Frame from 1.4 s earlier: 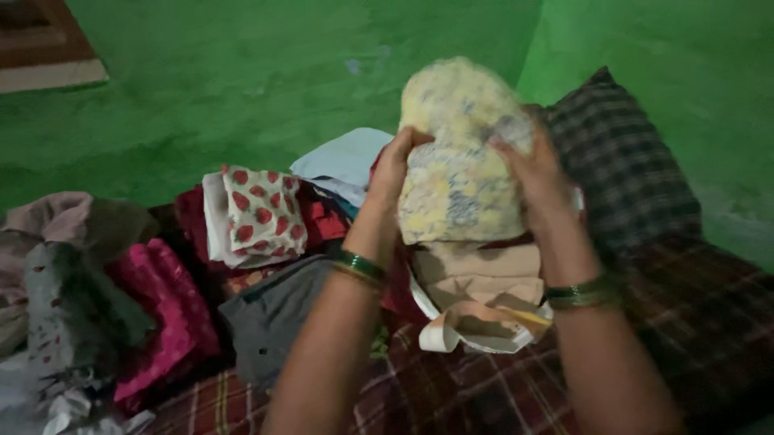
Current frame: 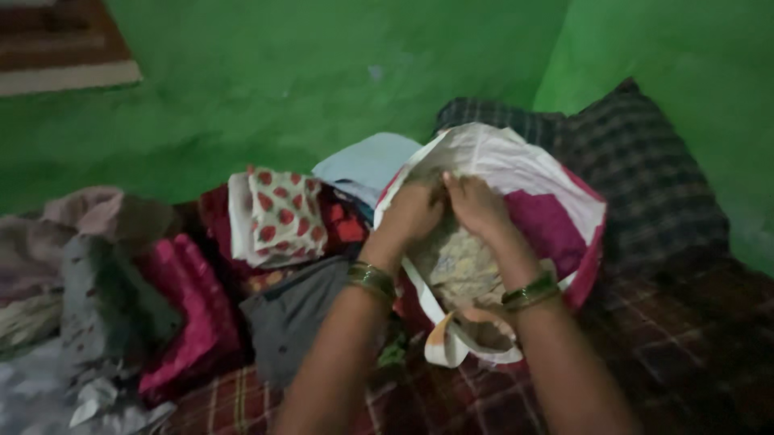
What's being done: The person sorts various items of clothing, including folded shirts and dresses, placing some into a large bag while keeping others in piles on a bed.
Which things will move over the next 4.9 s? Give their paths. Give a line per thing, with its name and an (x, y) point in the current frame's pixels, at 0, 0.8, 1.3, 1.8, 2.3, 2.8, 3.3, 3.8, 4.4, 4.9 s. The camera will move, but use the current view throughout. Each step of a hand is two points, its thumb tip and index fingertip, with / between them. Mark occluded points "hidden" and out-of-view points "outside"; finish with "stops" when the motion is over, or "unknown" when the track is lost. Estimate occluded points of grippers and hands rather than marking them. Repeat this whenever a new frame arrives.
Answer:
yellow floral garment: (462, 260) (441, 211) stops
dark grey folded garment: (290, 317) (309, 322) (272, 312) (411, 206) (526, 211) (527, 223) (519, 224) (519, 218) (516, 207) (499, 223)
left hand: (438, 200)/(438, 191) (297, 319)/(246, 295) (264, 333)/(228, 292) (347, 233)/(340, 209) (502, 183)/(438, 138) (502, 214)/(501, 187) (508, 214)/(500, 202) (506, 215)/(498, 199) (495, 254)/(478, 198) (455, 252)/(469, 195)
right hand: (445, 175)/(450, 189) (333, 310)/(349, 281) (303, 322)/(296, 264) (476, 198)/(497, 144) (557, 202)/(569, 185) (505, 206)/(510, 198) (513, 230)/(510, 204) (510, 223)/(513, 199) (493, 278)/(493, 210) (487, 278)/(495, 207)

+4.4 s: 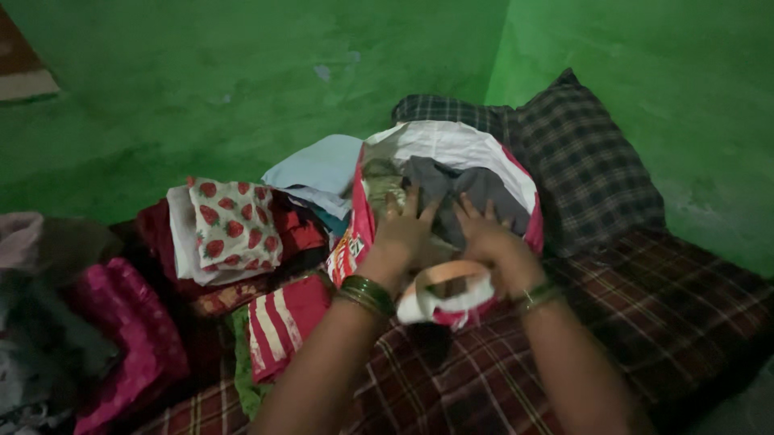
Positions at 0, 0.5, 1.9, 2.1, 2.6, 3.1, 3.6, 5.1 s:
dark grey folded garment: (462, 199) (450, 215) stops
red garment with cream stripes: (285, 320) (285, 320) (267, 323) (314, 230) (383, 199) (378, 204) (380, 201) (393, 182)
large red and white bag: (441, 224) (441, 224) (441, 224) (441, 224) (441, 224) (419, 232) (418, 228) (446, 218)
left hand: (452, 247)/(432, 194) (413, 249)/(422, 192) (230, 317)/(229, 318) (279, 299)/(260, 276) (344, 293)/(331, 265) (382, 270)/(359, 282) (370, 268)/(367, 279) (298, 254)/(301, 258)
right hand: (452, 271)/(448, 205) (446, 272)/(449, 202) (277, 317)/(299, 261) (352, 234)/(378, 178) (395, 202)/(415, 162) (377, 207)/(365, 186) (380, 203)/(368, 183) (353, 218)/(354, 199)

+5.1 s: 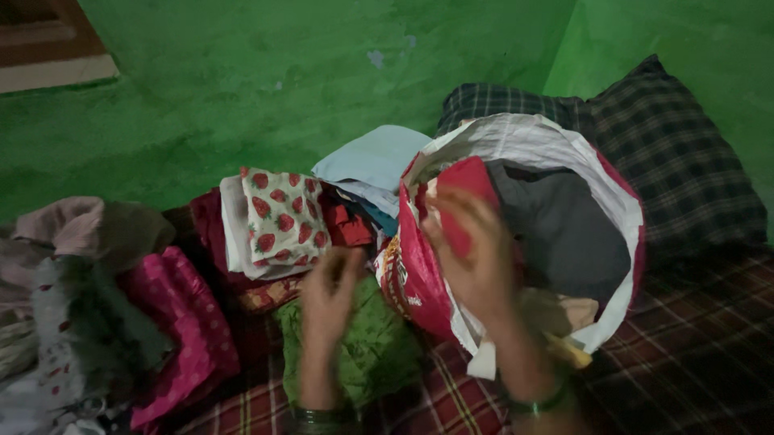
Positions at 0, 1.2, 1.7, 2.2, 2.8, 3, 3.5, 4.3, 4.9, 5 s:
green patterned garment: (360, 344) (326, 345) (394, 223) (533, 238) (506, 218) (516, 222) (511, 219) (526, 226) stops
left hand: (357, 258)/(358, 260) (307, 337)/(296, 310) (382, 270)/(317, 205) (524, 177)/(538, 136) (526, 202)/(512, 187) (529, 207)/(511, 186) (584, 248)/(567, 188) (507, 222)/(503, 177) (95, 330)/(25, 328) (22, 378)/outside
right hand: (428, 225)/(428, 202) (348, 324)/(349, 288) (475, 275)/(457, 236) (595, 213)/(604, 184) (527, 208)/(522, 190) (568, 209)/(582, 190) (639, 209)/(622, 218) (513, 288)/(524, 266) (216, 331)/(230, 311) (176, 313)/(183, 305)

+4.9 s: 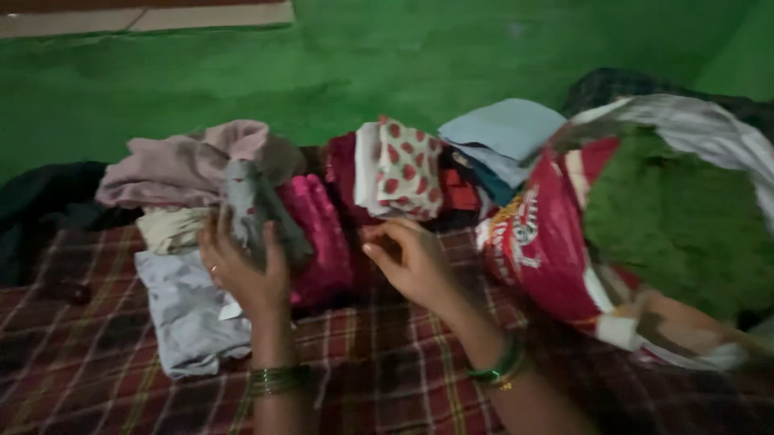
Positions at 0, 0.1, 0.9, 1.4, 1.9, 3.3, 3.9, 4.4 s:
grey ladybug-print top: (256, 215) (256, 215) (253, 222) (405, 247) (425, 271) outside (640, 246) (657, 254)
small grey ladybug-print garment: hidden hidden (272, 250) (409, 276) (425, 291) stops
left hand: (270, 227)/(227, 212) (217, 251)/(197, 235) (262, 260)/(248, 248) (378, 278)/(403, 272) (371, 275)/(405, 270) (588, 249)/(580, 197) (569, 245)/(533, 178) (463, 213)/(439, 178)
right hand: (366, 247)/(374, 235) (326, 228)/(327, 225) (273, 238)/(282, 229) (436, 240)/(432, 228) (456, 255)/(465, 232) outside (585, 275)/(570, 257) (521, 243)/(522, 235)

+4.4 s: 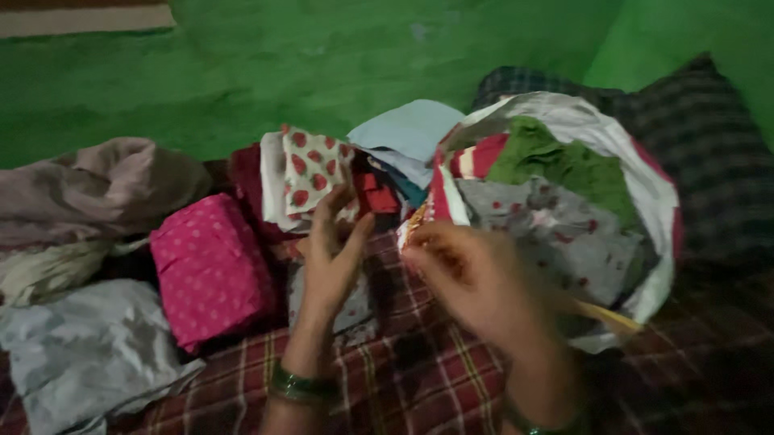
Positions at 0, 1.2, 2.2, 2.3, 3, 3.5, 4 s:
small grey ladybug-print garment: (336, 302) (308, 296) (331, 278) (347, 277) (339, 258) (335, 259) (334, 263)
left hand: (370, 224)/(345, 189) (260, 267)/(264, 256) (299, 264)/(295, 247) (337, 270)/(311, 242) (285, 263)/(280, 233) (325, 276)/(296, 242) (315, 269)/(294, 241)
right hand: (413, 253)/(418, 243) (365, 277)/(379, 282) (367, 271)/(369, 253) (368, 267)/(364, 257) (373, 255)/(378, 229) (377, 260)/(373, 222) (361, 273)/(368, 226)

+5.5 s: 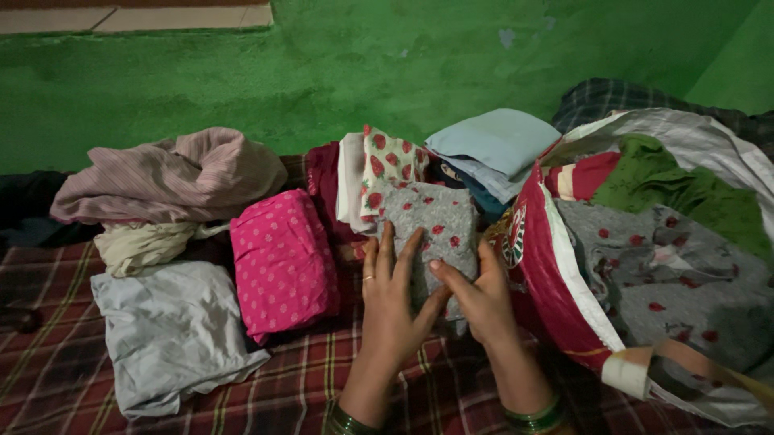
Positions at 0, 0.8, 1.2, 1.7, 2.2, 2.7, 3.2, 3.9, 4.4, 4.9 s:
small grey ladybug-print garment: (429, 248) (514, 215) (682, 139) (641, 177) (611, 189) (628, 178) (666, 180) stops
pink polka-dot garment: (283, 266) (283, 266) (283, 266) (283, 266) (283, 266) (283, 266) (283, 266) (278, 246) (317, 251) (540, 229)
large red and white bag: (641, 263) (641, 263) (641, 263) (617, 260) stops
left hand: (442, 292)/(416, 230) (492, 290)/(449, 223) (681, 192)/(654, 113) (662, 181)/(649, 155) (652, 178)/(631, 168) (660, 181)/(647, 156) (329, 240)/(300, 215) (287, 261)/(256, 245) (282, 250)/(274, 232) (508, 224)/(464, 162)
right hand: (436, 264)/(448, 232) (569, 265)/(617, 218) (691, 184)/(704, 138) (693, 131)/(680, 121) (636, 169)/(627, 177) (660, 159)/(661, 170) (397, 245)/(405, 223) (285, 247)/(319, 228) (324, 239)/(327, 220) (575, 217)/(580, 183)

